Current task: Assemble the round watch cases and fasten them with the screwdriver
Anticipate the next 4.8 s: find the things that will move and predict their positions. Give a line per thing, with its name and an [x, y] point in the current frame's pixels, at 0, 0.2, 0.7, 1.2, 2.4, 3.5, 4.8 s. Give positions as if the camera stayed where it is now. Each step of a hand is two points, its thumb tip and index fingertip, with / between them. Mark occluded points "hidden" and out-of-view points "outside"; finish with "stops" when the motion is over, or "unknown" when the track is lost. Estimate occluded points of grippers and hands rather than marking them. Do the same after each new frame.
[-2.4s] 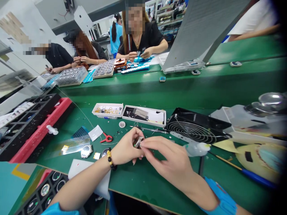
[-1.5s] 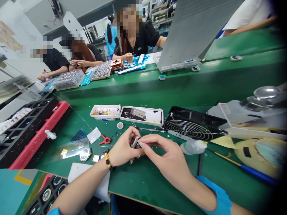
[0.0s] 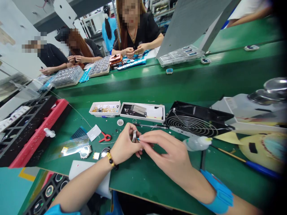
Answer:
round watch case: [134, 136] [134, 136] [133, 136] [137, 134] [139, 135] [141, 135] [142, 136]
left hand: [145, 145]/[136, 133] [145, 146]/[136, 133] [142, 144]/[134, 132] [148, 143]/[135, 130] [143, 135]/[142, 131] [145, 135]/[142, 131] [146, 137]/[143, 133]
right hand: [144, 141]/[141, 141] [144, 141]/[142, 142] [144, 143]/[140, 144] [150, 142]/[145, 143] [153, 134]/[151, 138] [156, 135]/[154, 139] [156, 133]/[152, 136]

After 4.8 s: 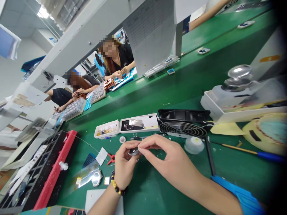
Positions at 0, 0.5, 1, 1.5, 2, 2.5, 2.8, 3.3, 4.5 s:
right hand: [143, 147]/[140, 150] [145, 151]/[142, 156] [143, 149]/[140, 151] [143, 150]/[141, 154] [145, 149]/[142, 155] [144, 151]/[140, 156] [144, 153]/[140, 157] [143, 150]/[139, 154] [139, 149]/[139, 150]

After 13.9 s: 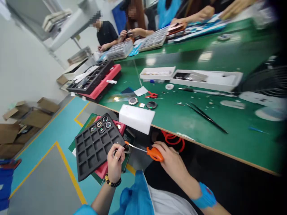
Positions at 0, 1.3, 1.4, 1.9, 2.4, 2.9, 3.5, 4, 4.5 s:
round watch case: hidden [157, 161] [166, 164] [176, 172] [170, 171] [164, 171] [166, 168] [172, 171] [173, 170]
orange air blow gun: [155, 154] [102, 140] stops
left hand: [122, 147]/[123, 152] [154, 144]/[159, 138] [163, 148]/[168, 141] [176, 155]/[179, 152] [168, 155]/[174, 151] [162, 154]/[166, 149] [165, 154]/[165, 148] [169, 154]/[170, 148] [167, 155]/[169, 148]
right hand: [165, 158]/[153, 147] [165, 158]/[163, 156] [175, 162]/[173, 161] [184, 169]/[182, 167] [175, 167]/[174, 167] [168, 164]/[166, 164] [172, 165]/[170, 165] [180, 167]/[177, 164] [180, 168]/[179, 165]

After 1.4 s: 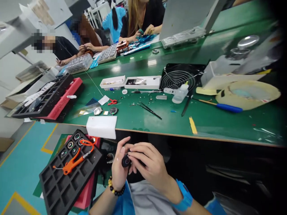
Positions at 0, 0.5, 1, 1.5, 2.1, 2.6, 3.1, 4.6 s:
round watch case: [126, 161] [135, 164] [132, 164] [130, 166] [132, 163] [136, 164] [136, 162] hidden
left hand: [123, 147]/[128, 139] [133, 149]/[137, 145] [129, 151]/[134, 145] [126, 152]/[130, 146] [129, 151]/[131, 145] [131, 150]/[133, 144] [130, 151]/[132, 144] [142, 156]/[143, 145]
right hand: [132, 155]/[129, 155] [139, 157]/[137, 157] [136, 159]/[133, 159] [132, 159]/[129, 160] [135, 158]/[133, 159] [140, 157]/[137, 156] [140, 158]/[138, 156] [143, 166]/[139, 158]

